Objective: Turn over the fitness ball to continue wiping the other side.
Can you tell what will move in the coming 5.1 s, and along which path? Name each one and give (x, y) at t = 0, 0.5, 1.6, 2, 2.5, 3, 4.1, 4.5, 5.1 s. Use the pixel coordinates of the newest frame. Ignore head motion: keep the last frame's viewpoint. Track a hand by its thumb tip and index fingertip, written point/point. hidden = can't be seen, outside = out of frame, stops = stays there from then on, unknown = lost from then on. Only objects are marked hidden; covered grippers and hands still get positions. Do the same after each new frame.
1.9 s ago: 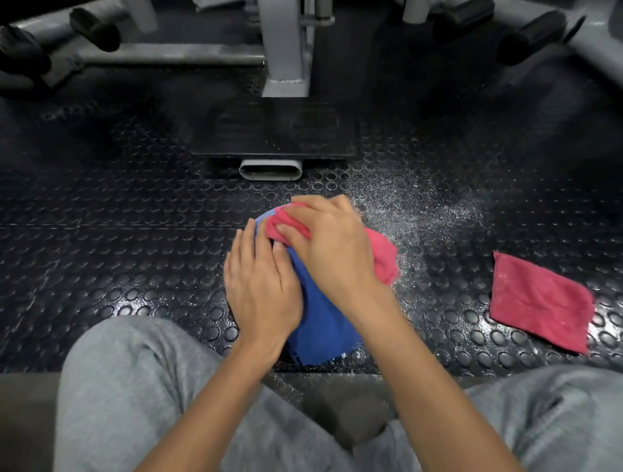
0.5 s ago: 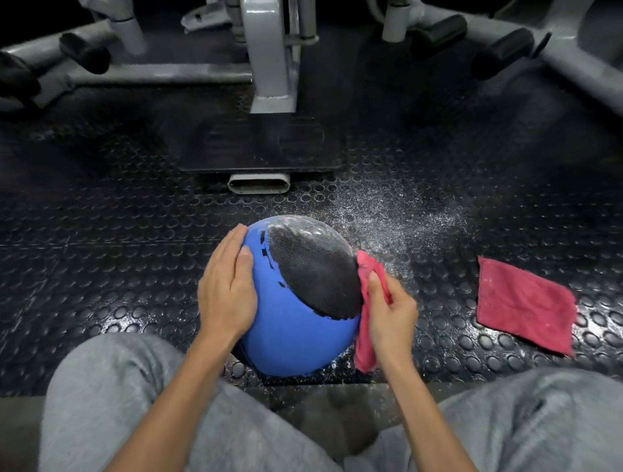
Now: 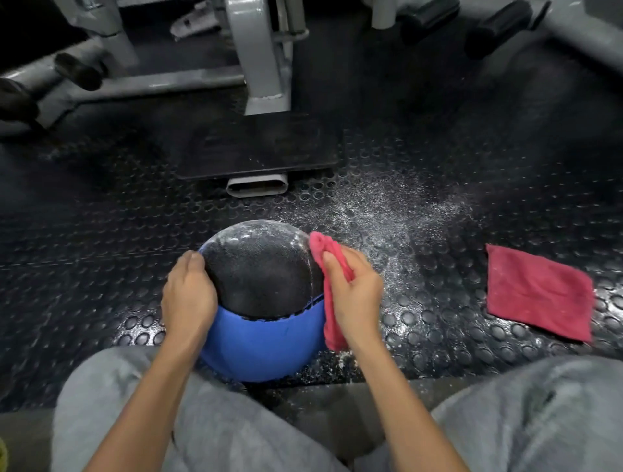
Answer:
blue and black fitness ball: (263, 300) (268, 300) (271, 304) (268, 299) (277, 302) (289, 300) (249, 301) (255, 300) (256, 299)
pink cleaning cloth: (333, 284) (328, 278) (350, 296) (294, 253) (298, 259) (330, 259) (244, 255) (319, 271) (334, 302)
left hand: (191, 254)/(194, 251) (203, 250)/(198, 240) (202, 256)/(196, 243) (208, 245)/(202, 235) (240, 242)/(231, 234) (249, 240)/(236, 224) (193, 246)/(210, 233) (200, 240)/(214, 229) (194, 243)/(213, 230)
right hand: (323, 252)/(324, 241) (316, 246)/(315, 234) (339, 256)/(334, 251) (257, 240)/(260, 235) (254, 245)/(256, 240) (291, 241)/(291, 234) (227, 262)/(237, 231) (321, 270)/(328, 249) (336, 282)/(327, 275)

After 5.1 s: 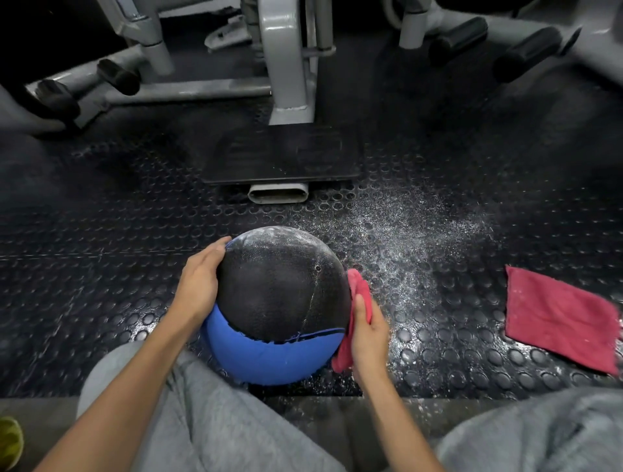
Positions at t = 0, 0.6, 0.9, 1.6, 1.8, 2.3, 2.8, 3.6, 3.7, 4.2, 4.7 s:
blue and black fitness ball: (276, 305) (275, 305) (268, 303) (299, 300) (304, 301) (325, 314) (331, 309) (342, 330) (346, 335) (347, 340) (335, 333)
pink cleaning cloth: (353, 313) (350, 319) (309, 256) (366, 267) (375, 272) (406, 313) (365, 264) (373, 274) (363, 248) (356, 257) (354, 274)
left hand: (222, 246)/(239, 234) (217, 246)/(234, 238) (215, 246)/(236, 239) (262, 228)/(264, 219) (270, 226)/(268, 219) (280, 243)/(289, 227) (305, 237)/(312, 219) (331, 270)/(336, 243) (333, 279)/(335, 248) (335, 287)/(317, 245) (320, 272)/(316, 239)
right hand: (356, 293)/(347, 286) (355, 296)/(348, 286) (311, 254)/(304, 241) (363, 258)/(356, 249) (372, 257)/(363, 257) (402, 284)/(401, 269) (345, 265)/(342, 252) (356, 260)/(357, 251) (348, 235)/(351, 233) (335, 236)/(331, 232) (341, 264)/(336, 256)

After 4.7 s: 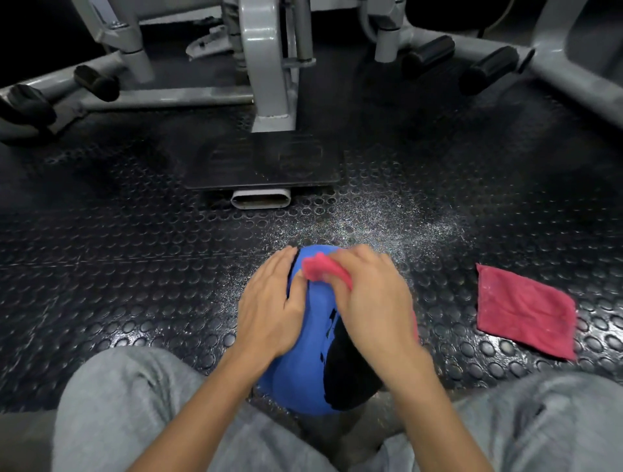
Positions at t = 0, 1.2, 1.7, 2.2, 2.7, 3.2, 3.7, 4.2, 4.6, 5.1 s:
blue and black fitness ball: (316, 330) (306, 288) (283, 285) (291, 284) (285, 286) (265, 285) (277, 288) (275, 309) stops
pink cleaning cloth: (333, 272) (360, 274) (329, 287) (340, 286) (303, 266) (327, 274) (351, 291) (349, 317) (350, 301) (349, 297)
left hand: (301, 271)/(297, 241) (289, 216)/(302, 208) (253, 225)/(268, 218) (258, 220)/(271, 210) (249, 228)/(264, 219) (221, 228)/(239, 227) (239, 228)/(246, 221) (218, 270)/(222, 251) (218, 272)/(222, 251) (220, 275)/(223, 251)
right hand: (321, 262)/(316, 255) (357, 280)/(358, 255) (315, 291)/(314, 279) (322, 293)/(324, 281) (267, 276)/(264, 263) (312, 272)/(306, 267) (351, 266)/(343, 262) (347, 283)/(336, 285) (348, 274)/(341, 270) (344, 271)/(340, 265)

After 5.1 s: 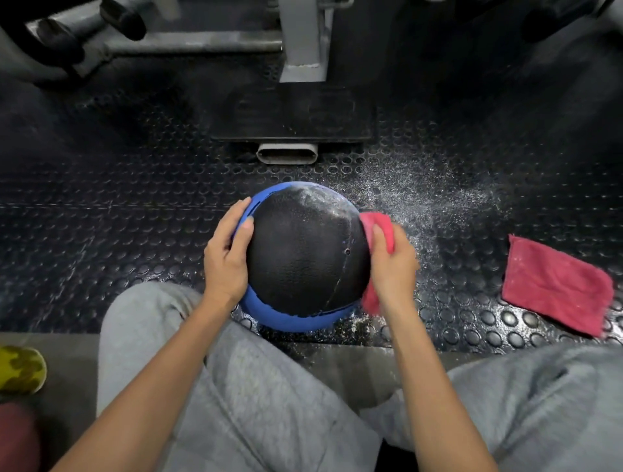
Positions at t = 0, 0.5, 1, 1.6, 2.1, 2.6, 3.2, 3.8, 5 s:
blue and black fitness ball: (303, 256) (298, 255) (297, 258) (305, 258) (324, 275) (327, 278) (323, 280) (347, 281) (343, 280)
pink cleaning cloth: (375, 253) (319, 217) (309, 197) (304, 200) (345, 233) (351, 237) (354, 230) (421, 262) (374, 222)
left hand: (249, 219)/(252, 198) (246, 219)/(248, 199) (249, 220)/(251, 201) (257, 217)/(261, 196) (308, 207)/(297, 196) (300, 215)/(294, 195) (287, 219)/(289, 202) (338, 223)/(333, 197) (339, 222)/(323, 196)
right hand: (373, 227)/(368, 221) (290, 212)/(294, 201) (268, 177)/(276, 170) (275, 184)/(279, 173) (337, 233)/(336, 220) (323, 232)/(324, 221) (346, 226)/(346, 219) (418, 243)/(412, 241) (358, 213)/(356, 209)

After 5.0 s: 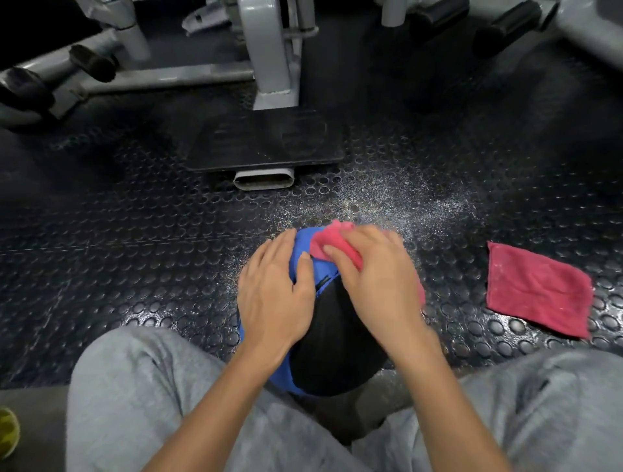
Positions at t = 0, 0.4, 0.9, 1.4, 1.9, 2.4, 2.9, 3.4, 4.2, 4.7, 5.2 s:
blue and black fitness ball: (317, 310) (321, 313) (323, 312) (311, 305) (294, 274) (295, 266) (297, 258) (294, 243) (295, 254) (304, 293) (299, 289)
pink cleaning cloth: (343, 249) (332, 225) (353, 244) (358, 308) (312, 245) (310, 218) (318, 230) (309, 245) (314, 204) (347, 285) (321, 253)
left hand: (306, 253)/(293, 226) (316, 256)/(300, 229) (324, 254)/(314, 226) (296, 231)/(303, 216) (267, 206)/(279, 194) (263, 208)/(277, 201) (277, 191)/(287, 182) (278, 171)/(284, 178) (269, 188)/(264, 183) (269, 215)/(262, 208) (256, 225)/(257, 213)
right hand: (325, 242)/(324, 237) (320, 216)/(320, 217) (341, 234)/(344, 232) (341, 314)/(337, 303) (283, 252)/(283, 231) (271, 196)/(270, 183) (286, 209)/(289, 197) (293, 238)/(290, 220) (290, 194)/(286, 174) (337, 291)/(336, 272) (308, 259)/(301, 246)

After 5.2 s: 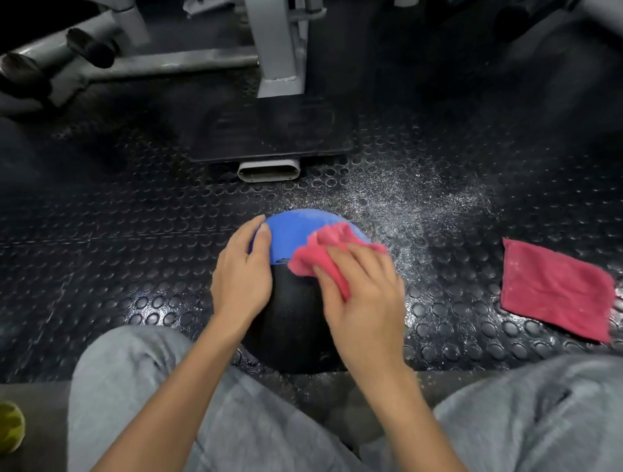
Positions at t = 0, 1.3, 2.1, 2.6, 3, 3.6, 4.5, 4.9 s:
blue and black fitness ball: (306, 290) (331, 314) (327, 324) (307, 306) (293, 285) (296, 284) (313, 286) (330, 282)
pink cleaning cloth: (331, 254) (365, 299) (357, 269) (380, 265) (324, 227) (330, 235) (396, 275) (398, 245)
left hand: (260, 222)/(262, 209) (311, 246)/(306, 221) (309, 259)/(314, 234) (277, 252)/(289, 225) (276, 217)/(286, 203) (278, 215)/(288, 203) (297, 208)/(301, 195) (341, 209)/(343, 195)
right hand: (317, 261)/(309, 246) (346, 304)/(341, 277) (345, 250)/(337, 236) (370, 240)/(360, 229) (295, 220)/(290, 207) (294, 243)/(290, 228) (385, 249)/(386, 236) (386, 250)/(379, 238)

